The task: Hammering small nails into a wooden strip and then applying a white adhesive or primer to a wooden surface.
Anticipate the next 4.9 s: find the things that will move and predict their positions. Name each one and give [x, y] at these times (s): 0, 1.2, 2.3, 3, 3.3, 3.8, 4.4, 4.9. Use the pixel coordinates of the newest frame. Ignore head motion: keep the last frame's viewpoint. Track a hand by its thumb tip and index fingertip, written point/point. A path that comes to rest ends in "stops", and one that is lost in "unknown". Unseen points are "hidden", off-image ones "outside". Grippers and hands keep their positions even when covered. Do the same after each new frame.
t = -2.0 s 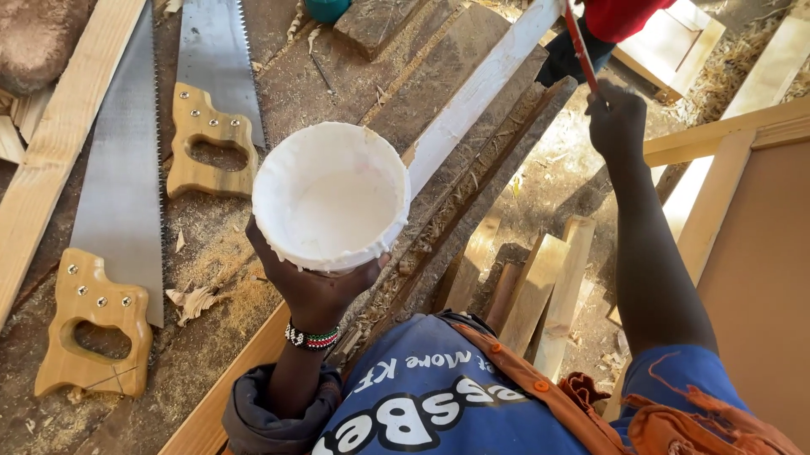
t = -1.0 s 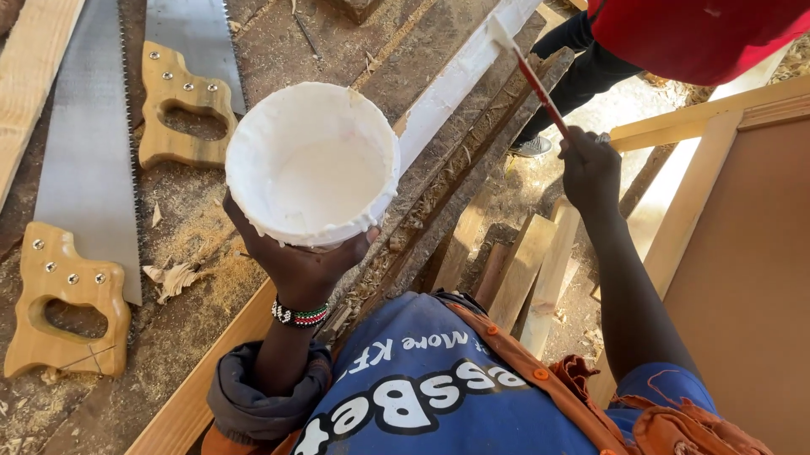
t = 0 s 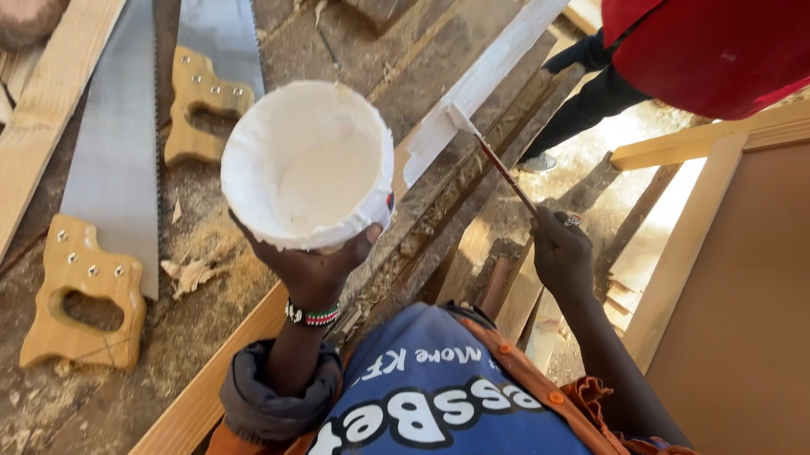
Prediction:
white plastic glue tub: [308, 167] [289, 160] [261, 156] [264, 156] [266, 164] [247, 204] [137, 262] [62, 341]
red glue applicator stick: [496, 162] [485, 153] [434, 209] [436, 208] [426, 235] [520, 116] [570, 82] [501, 137]
left hand: [369, 231]/[237, 188] [367, 210]/[234, 172] [348, 199]/[211, 186] [348, 205]/[216, 186] [348, 208]/[214, 188] [340, 249]/[187, 228] [231, 315]/[45, 322] [191, 365]/outside
right hand: [536, 224]/[529, 210] [519, 222]/[512, 209] [485, 279]/[481, 264] [470, 303]/[480, 265] [493, 281]/[483, 267] [550, 188]/[541, 174] [589, 143]/[577, 158] [536, 203]/[524, 193]

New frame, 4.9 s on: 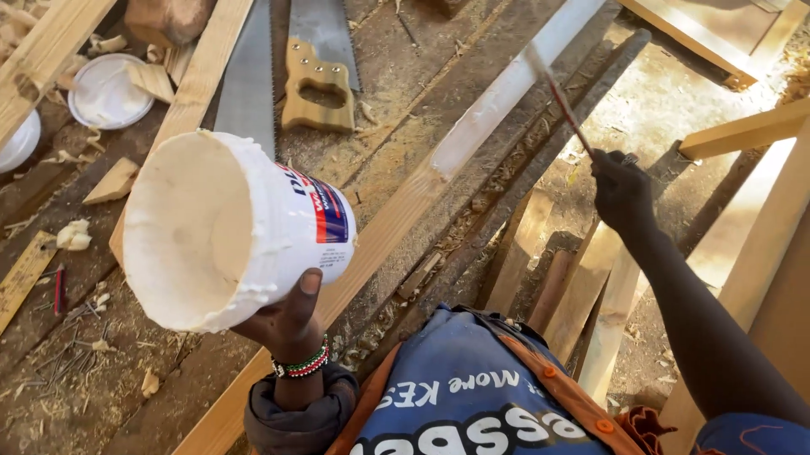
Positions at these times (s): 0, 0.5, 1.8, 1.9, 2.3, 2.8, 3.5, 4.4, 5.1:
white plastic glue tub: [237, 231] [253, 225] [233, 234] [232, 230] [236, 233] [248, 232] [276, 253] [354, 296] [333, 290]
red glue applicator stick: [562, 102] [506, 181] [463, 227] [459, 240] [504, 160] [461, 230] [530, 231] [492, 292] [509, 297]
left hand: [316, 267]/[187, 272] [328, 261]/[205, 250] [305, 273]/[185, 261] [304, 274]/[184, 262] [307, 273]/[189, 258] [313, 277]/[200, 252] [347, 328]/[194, 290] [379, 350]/[270, 287] [361, 345]/[241, 288]
right hand: [600, 164]/[587, 155] [559, 227]/[548, 216] [512, 291]/[502, 278] [515, 295]/[506, 284] [539, 235]/[533, 222] [511, 291]/[501, 273] [590, 301]/[579, 293] [575, 336]/[574, 359] [582, 353]/[570, 366]

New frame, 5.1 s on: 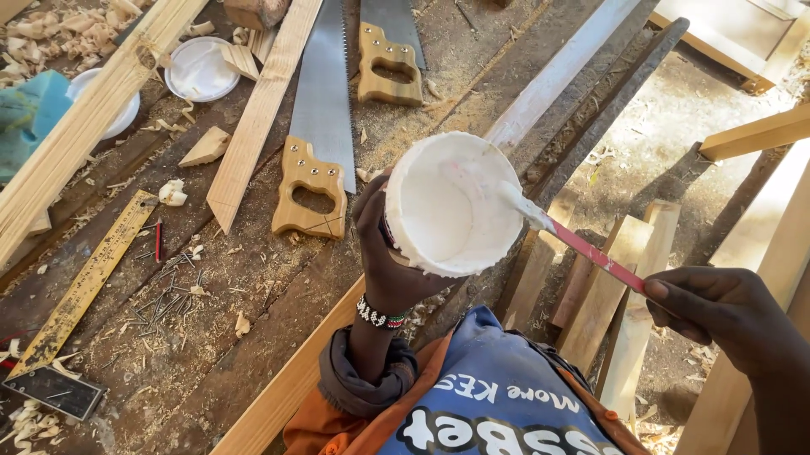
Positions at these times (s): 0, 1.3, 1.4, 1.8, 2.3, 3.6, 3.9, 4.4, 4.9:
white plastic glue tub: [453, 205] [428, 200] [432, 201] [424, 198] [406, 192] [366, 190] [364, 189] [354, 187] [355, 191]
red glue applicator stick: [578, 244] [586, 244] [582, 245] [586, 246] [553, 209] [491, 251] [530, 194] [516, 219] [516, 212]
left hand: [467, 263]/[382, 194] [456, 262]/[359, 194] [458, 263]/[360, 195] [451, 264]/[359, 195] [442, 262]/[342, 196] [416, 251]/[311, 195] [414, 251]/[309, 198] [406, 243]/[313, 194] [411, 250]/[305, 201]
right hand: [655, 288]/[641, 304] [664, 275]/[658, 302] [664, 280]/[652, 301] [661, 283]/[658, 313] [597, 267]/[588, 262] [542, 297]/[531, 289] [574, 253]/[566, 237] [571, 268]/[560, 262] [557, 272]/[545, 266]

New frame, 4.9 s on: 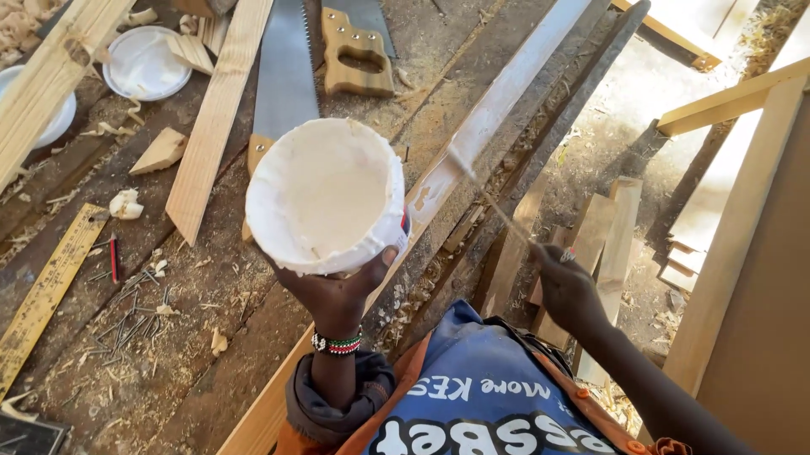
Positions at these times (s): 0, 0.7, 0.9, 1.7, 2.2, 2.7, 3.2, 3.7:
white plastic glue tub: [328, 197] [320, 196] [321, 196] [294, 197] [303, 200] [415, 234] [427, 240] [397, 215]
red glue applicator stick: [494, 203] [468, 245] [483, 229] [477, 223] [483, 228] [526, 230] [503, 260] [535, 264]
left hand: [392, 255]/[274, 211] [394, 242]/[265, 214] [392, 242]/[260, 216] [368, 243]/[245, 235] [381, 256]/[252, 248] [433, 289]/[345, 234] [425, 291]/[367, 235] [420, 276]/[317, 228]
right hand: [538, 261]/[525, 255] [523, 293]/[512, 278] [537, 283]/[525, 268] [532, 277]/[520, 265] [549, 279]/[535, 269] [635, 255]/[622, 238] [581, 274]/[565, 266] [608, 300]/[596, 307]

